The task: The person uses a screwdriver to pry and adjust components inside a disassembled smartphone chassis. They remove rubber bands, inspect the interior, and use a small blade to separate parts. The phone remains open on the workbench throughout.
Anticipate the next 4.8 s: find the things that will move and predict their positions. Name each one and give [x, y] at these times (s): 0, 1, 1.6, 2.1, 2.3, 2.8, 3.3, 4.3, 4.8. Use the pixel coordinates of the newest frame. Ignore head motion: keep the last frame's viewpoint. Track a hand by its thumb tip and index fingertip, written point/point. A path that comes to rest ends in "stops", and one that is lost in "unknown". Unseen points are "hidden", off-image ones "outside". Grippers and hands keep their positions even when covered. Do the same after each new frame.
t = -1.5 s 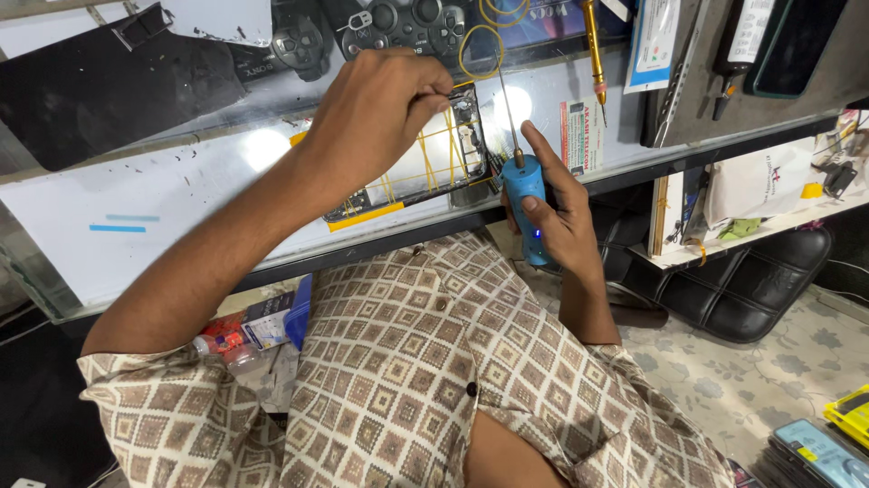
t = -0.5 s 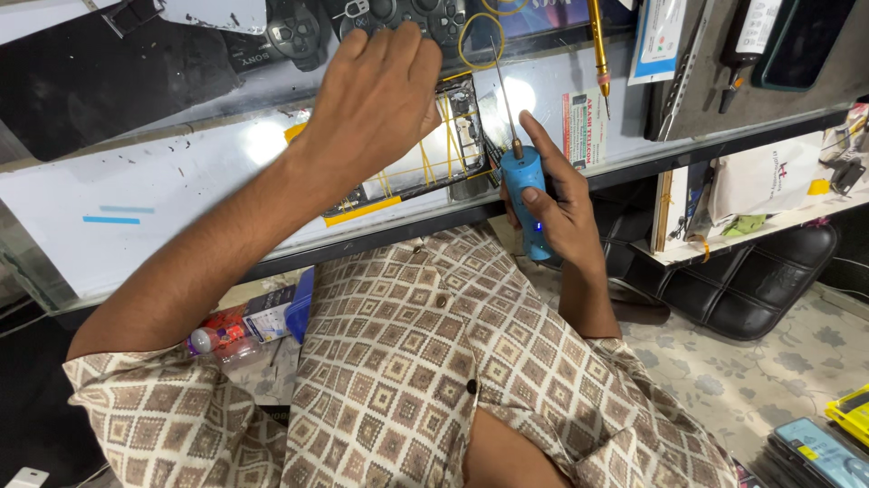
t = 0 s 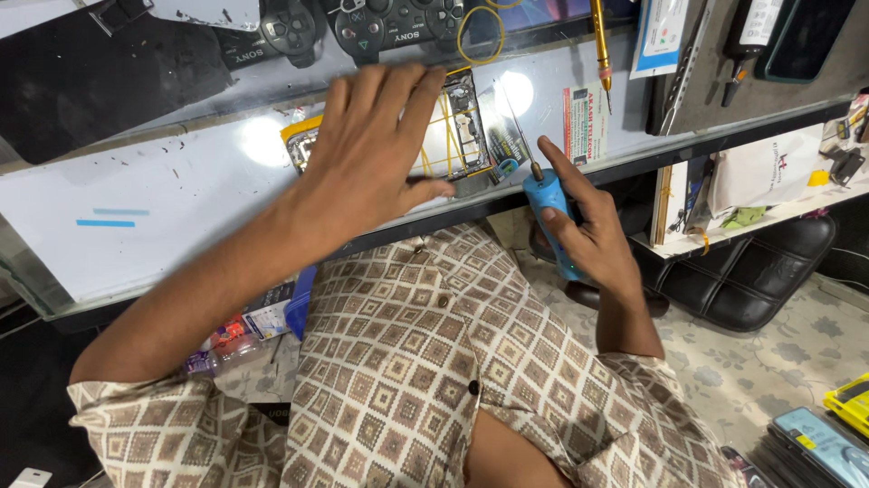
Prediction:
open smartphone chassis: [390, 140] [415, 135] [416, 134] [420, 131] [421, 130] [422, 121] [415, 130] stops
blue rotary tool with metal rod: [553, 217] [561, 204] [569, 197] [571, 192] [557, 200] [556, 200] [577, 207] [560, 295] [617, 182]
yellow and black packet: [384, 142] [406, 134] [408, 131] [414, 127] [415, 125] [417, 118] [409, 123] stops
left hand: [445, 194]/[434, 71] [423, 198]/[408, 100] [421, 198]/[408, 100] [435, 202]/[406, 87] [451, 186]/[425, 61] [447, 178]/[446, 64] [468, 174]/[451, 47] [349, 255]/[327, 285] [322, 219]/[240, 142]
right hand: [543, 213]/[545, 142] [553, 206]/[551, 125] [558, 198]/[550, 126] [551, 192]/[548, 119] [543, 201]/[543, 131] [541, 194]/[541, 123] [569, 205]/[565, 131] [559, 321]/[513, 277] [596, 188]/[626, 130]

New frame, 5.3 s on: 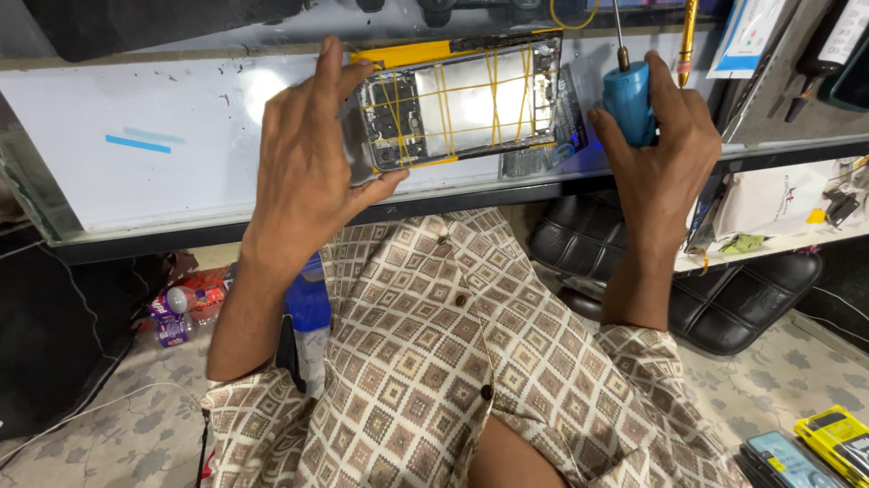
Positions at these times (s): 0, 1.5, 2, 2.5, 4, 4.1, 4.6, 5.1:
open smartphone chassis: [459, 104] [464, 119] [469, 110] [465, 73] [470, 150] [469, 147] [458, 148] [485, 151]
blue rotary tool with metal rod: [630, 108] [649, 121] stops
right hand: [600, 119]/[653, 62] [469, 186]/[474, 81] [468, 161]/[484, 53] [439, 156]/[518, 32] [481, 149]/[482, 112] [483, 145]/[481, 110] [483, 148]/[483, 114] [509, 130]/[497, 106]

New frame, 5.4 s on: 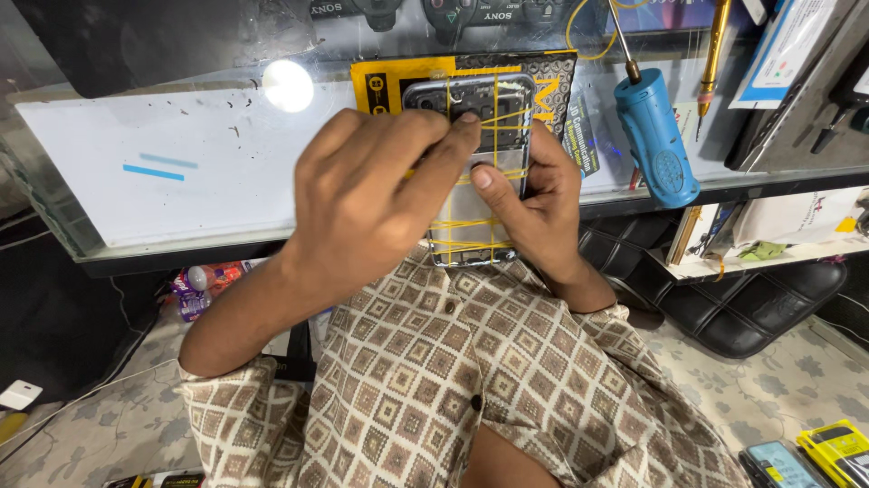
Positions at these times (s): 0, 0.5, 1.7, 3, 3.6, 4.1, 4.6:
open smartphone chassis: [472, 169] [465, 172] [536, 165] [508, 111] [514, 105] [508, 102] [516, 125]
yellow rubber band: [494, 121] [494, 131] hidden [344, 32] stops
yellow rubber band: hidden hidden [527, 251] [453, 200] [453, 188] [437, 183] [434, 230]
yellow rubber band: hidden hidden [523, 228] [470, 167] [464, 153] [451, 149] [474, 181]
yellow rubber band: hidden hidden [519, 180] [508, 108] [513, 99] [505, 103] [520, 129]
left hand: [443, 156]/[456, 126] [447, 156]/[452, 132] [283, 72]/[259, 112] [424, 225]/[391, 168] [433, 204]/[408, 172] [420, 199]/[420, 184] [413, 229]/[400, 232]
right hand: [476, 171]/[482, 135] [468, 177]/[472, 148] [547, 161]/[545, 125] [509, 136]/[526, 94] [490, 140]/[530, 87] [482, 144]/[523, 95] [501, 168]/[535, 107]

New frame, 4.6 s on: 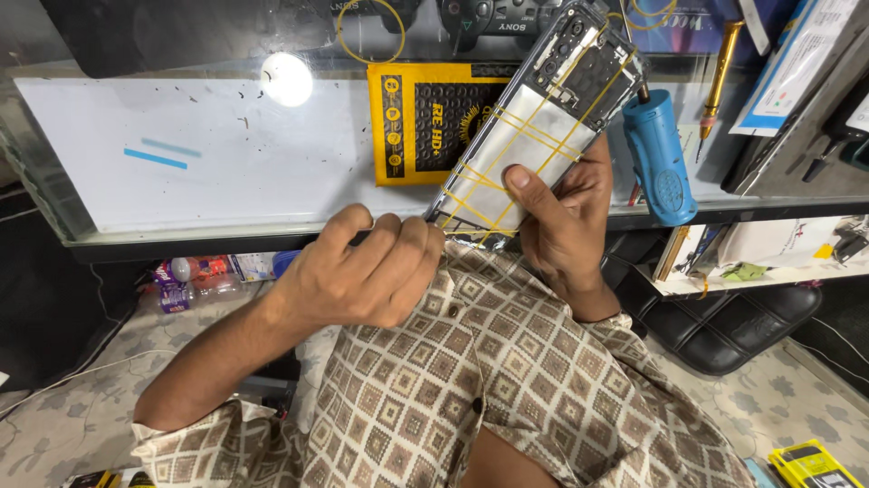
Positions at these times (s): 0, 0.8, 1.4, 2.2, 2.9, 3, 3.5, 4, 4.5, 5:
open smartphone chassis: [532, 129] [572, 101] [528, 104] [503, 151] [492, 136] [497, 126] [544, 102] [503, 141] [494, 148] [504, 145]
yellow rubber band: [445, 228] [358, 112] [368, 80] stops
yellow rubber band: [486, 182] [519, 144] [490, 150] [492, 211] [456, 232] [457, 234] [421, 240] [434, 152] [434, 158] [373, 105]
yellow rubber band: [536, 133] [584, 96] [520, 110] [503, 146] [502, 126] [509, 116] [553, 93] [504, 132] [496, 139] [506, 136]
yellow rubber band: hidden hidden [499, 107] [486, 142] [479, 130] [483, 121] [525, 102] [487, 136] [479, 143] [489, 139]
left hand: [425, 225]/[411, 228] [368, 114]/[354, 98] [471, 172]/[471, 153] [476, 231]/[446, 226] [462, 248]/[434, 263] [467, 251]/[436, 269] [443, 245]/[413, 256] [427, 164]/[424, 154] [430, 167]/[429, 154] [406, 149]/[387, 104]
right hand: [515, 170]/[552, 112] [554, 130]/[607, 72] [512, 143]/[543, 89] [505, 169]/[507, 121] [493, 153]/[508, 101] [495, 147]/[513, 98] [536, 127]/[562, 66] [501, 156]/[513, 96] [494, 166]/[499, 98] [502, 162]/[514, 99]

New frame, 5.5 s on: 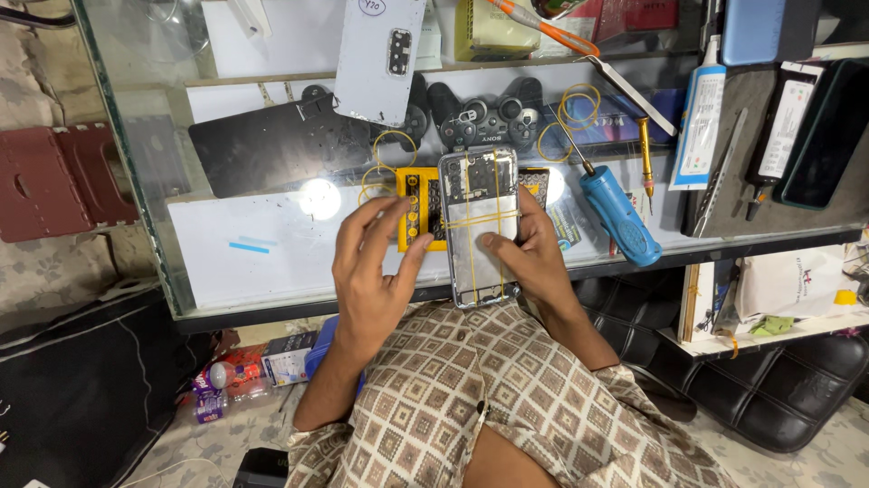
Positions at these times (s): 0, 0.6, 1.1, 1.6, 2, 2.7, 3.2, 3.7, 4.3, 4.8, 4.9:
open smartphone chassis: [481, 226] [485, 209] [482, 202] [486, 201] [510, 193] [516, 184] [548, 167] [533, 193] [512, 207] [496, 215] [492, 219]
yellow rubber band: [481, 220] [485, 204] [489, 204] [487, 207] [487, 228] [475, 264] [418, 234] [361, 203] [377, 195] stops
yellow rubber band: [468, 224] [471, 206] [468, 172] [480, 167] [503, 191] [511, 188] [542, 176] [526, 196] [505, 194] [482, 208] [478, 211]
left hand: [426, 238]/[404, 202] [448, 231]/[439, 203] [464, 229]/[469, 201] [472, 223]/[467, 221] [482, 281]/[437, 257] [466, 274]/[442, 291] [437, 272]/[412, 295] [388, 212]/[364, 178] [475, 241]/[471, 221] [463, 248]/[450, 259] [459, 249]/[447, 259]
right hand: [482, 237]/[483, 190] [483, 223]/[494, 173] [476, 223]/[487, 179] [501, 208]/[495, 175] [531, 193]/[527, 170] [552, 181]/[541, 171] [588, 169]/[581, 152] [557, 190]/[566, 160] [520, 203]/[528, 174] [502, 219]/[519, 193] [498, 223]/[513, 198]

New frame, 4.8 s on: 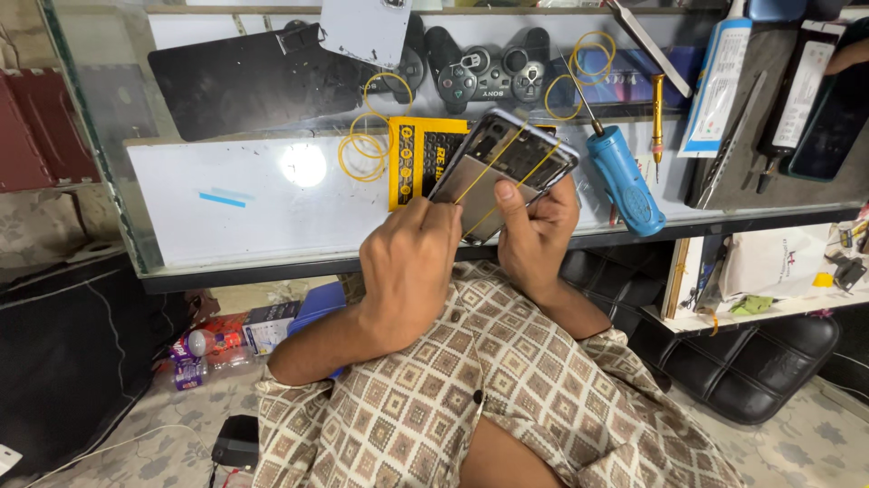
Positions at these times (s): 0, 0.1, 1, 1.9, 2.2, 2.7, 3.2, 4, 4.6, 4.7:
open smartphone chassis: [496, 180] [491, 184] [488, 188] [468, 206] [449, 219] [463, 225] [482, 231] [481, 265] [527, 216] [535, 210]
yellow rubber band: [482, 171] [477, 174] [480, 186] [442, 206] [420, 194] [371, 201] [397, 215] [432, 234] [477, 189] [491, 179]
left hand: [459, 215]/[445, 227] [455, 215]/[441, 226] [452, 226]/[442, 232] [448, 267]/[423, 257] [412, 228]/[425, 222] [375, 211]/[392, 175] [416, 237]/[405, 173] [460, 286]/[451, 175] [501, 240]/[493, 128] [515, 233]/[508, 120]
right hand: [503, 184]/[522, 156] [498, 189]/[515, 162] [500, 193]/[513, 163] [479, 201]/[482, 164] [454, 211]/[450, 178] [468, 214]/[465, 183] [481, 224]/[478, 190] [475, 270]/[468, 224] [535, 217]/[552, 174] [546, 208]/[565, 168]

